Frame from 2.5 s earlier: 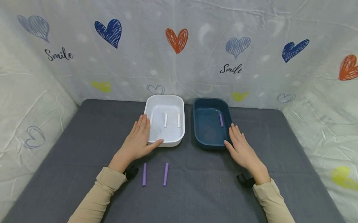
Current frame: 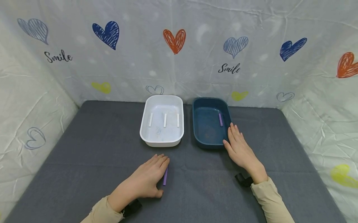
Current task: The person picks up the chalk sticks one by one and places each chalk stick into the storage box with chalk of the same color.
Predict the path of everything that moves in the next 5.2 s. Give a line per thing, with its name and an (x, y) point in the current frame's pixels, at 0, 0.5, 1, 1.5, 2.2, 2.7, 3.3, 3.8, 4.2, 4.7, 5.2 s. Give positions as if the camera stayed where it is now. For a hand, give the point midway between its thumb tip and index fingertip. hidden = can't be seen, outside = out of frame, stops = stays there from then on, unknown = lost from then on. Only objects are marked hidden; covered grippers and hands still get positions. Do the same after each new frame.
purple chalk stick: (166, 175) (166, 175) (167, 175) (174, 173) (182, 162) (189, 153) (195, 141) (198, 133) (201, 129) (205, 124) (207, 120)
left hand: (157, 173) (157, 171) (158, 171) (165, 169) (173, 156) (179, 148) (186, 138) (189, 130) (191, 127) (196, 122) (198, 120)

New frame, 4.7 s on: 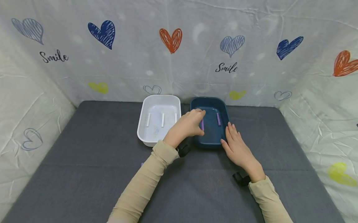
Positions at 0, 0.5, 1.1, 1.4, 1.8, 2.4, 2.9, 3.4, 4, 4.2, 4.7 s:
purple chalk stick: (202, 123) (205, 119) (206, 117) (206, 117) hidden hidden hidden hidden hidden hidden (207, 121)
left hand: (194, 122) (196, 119) (197, 117) (197, 118) (199, 120) (198, 122) (198, 122) (199, 122) (200, 118) stops

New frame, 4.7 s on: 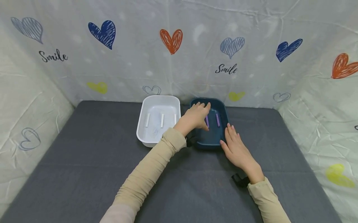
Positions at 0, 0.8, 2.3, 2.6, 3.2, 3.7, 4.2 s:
left hand: (199, 116) (191, 122) (150, 157) (143, 164) (132, 172) stops

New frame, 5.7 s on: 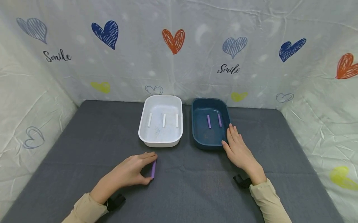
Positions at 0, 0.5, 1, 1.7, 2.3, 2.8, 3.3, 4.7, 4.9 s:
purple chalk stick: (154, 168) (159, 167) (169, 164) (180, 155) (185, 146) (191, 138) (194, 133) hidden hidden
left hand: (145, 165) (151, 164) (161, 161) (171, 153) (177, 144) (181, 136) (185, 131) (189, 122) (189, 122)

